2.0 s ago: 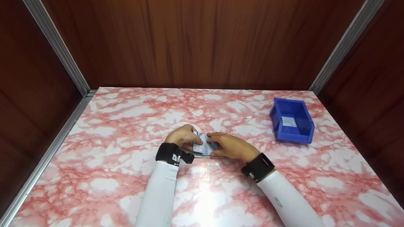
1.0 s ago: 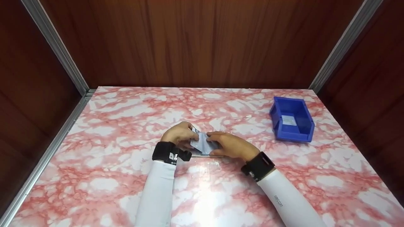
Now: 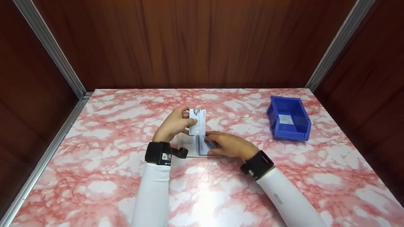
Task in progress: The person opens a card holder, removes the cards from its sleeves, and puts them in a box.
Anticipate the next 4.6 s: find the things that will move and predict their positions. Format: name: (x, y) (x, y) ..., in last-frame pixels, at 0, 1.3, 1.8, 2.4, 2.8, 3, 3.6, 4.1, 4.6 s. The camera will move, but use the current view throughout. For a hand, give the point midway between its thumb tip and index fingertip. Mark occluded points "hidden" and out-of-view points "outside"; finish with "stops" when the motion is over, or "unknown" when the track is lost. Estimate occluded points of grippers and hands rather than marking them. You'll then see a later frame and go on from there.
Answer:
white VIP card: (198, 122) (214, 120) (225, 113) (292, 87) (290, 111) (288, 119) (285, 122) stops
left hand: (200, 114) (205, 125) (203, 140) (205, 140) (205, 140) (205, 139) (206, 139) (205, 139) (202, 140)
right hand: (210, 142) (222, 116) (234, 108) (297, 83) (293, 105) (289, 112) (285, 121) (294, 96) (238, 113)

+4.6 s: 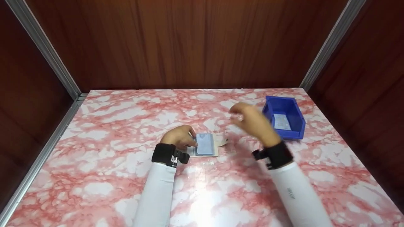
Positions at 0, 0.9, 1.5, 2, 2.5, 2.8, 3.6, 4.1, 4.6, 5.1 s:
beige card holder with clear sleeves: (198, 146) (197, 146) (197, 146) (198, 146) (198, 146) (197, 146) (189, 149) (192, 147) (195, 146) (196, 146)
left hand: (199, 140) (198, 141) (199, 140) (199, 140) (199, 140) (198, 139) (182, 133) (181, 131) (194, 132) (197, 136)
right hand: (234, 113) (207, 143) (206, 142) (209, 135) (211, 133) (210, 136) (189, 143) (195, 138) (211, 141) (210, 144)

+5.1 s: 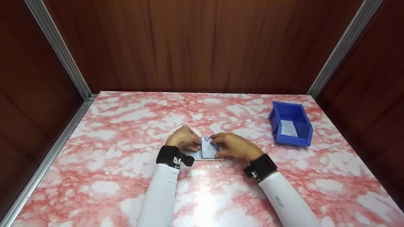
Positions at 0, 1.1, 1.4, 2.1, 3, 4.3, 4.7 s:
white VIP card: (210, 148) (206, 148) (206, 146) (205, 147) (204, 146) stops

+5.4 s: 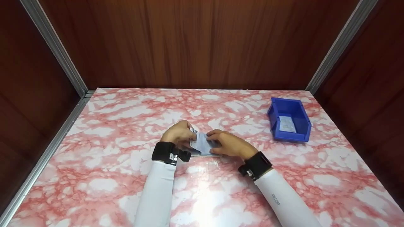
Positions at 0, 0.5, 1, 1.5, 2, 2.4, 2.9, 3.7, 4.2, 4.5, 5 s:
white VIP card: (197, 141) (191, 138) (194, 131) (205, 117) (214, 118) (215, 119) (257, 98) (290, 106) (284, 115) (283, 120) (287, 120)
left hand: (197, 135) (192, 132) (194, 125) (207, 111) (216, 113) (215, 113) (202, 128) (199, 133) stops
right hand: (211, 143) (212, 143) (215, 141) (219, 116) (222, 113) (223, 113) (265, 95) (296, 101) (288, 109) (287, 107) (292, 99)

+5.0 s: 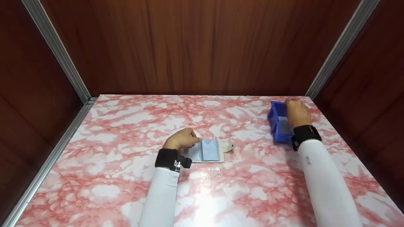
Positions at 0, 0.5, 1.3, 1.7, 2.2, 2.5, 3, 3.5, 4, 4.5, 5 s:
left hand: (201, 139) (201, 139) (201, 138) (201, 139) (200, 139) (200, 139) (199, 138) (191, 139) stops
right hand: (292, 105) (257, 102) (211, 148) (211, 148) (211, 148) (213, 134) (215, 140) (216, 142) (218, 141) (216, 142) (209, 142)

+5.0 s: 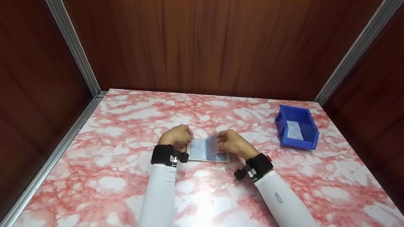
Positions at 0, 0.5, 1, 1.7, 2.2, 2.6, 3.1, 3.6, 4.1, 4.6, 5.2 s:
left hand: (196, 137) (194, 136) (195, 135) (205, 132) (211, 140) (210, 142) (210, 142) (210, 142) (209, 142) (209, 143) (206, 142)
right hand: (216, 141) (203, 149) (203, 150) (224, 137) (222, 147) (223, 148) (222, 149) stops

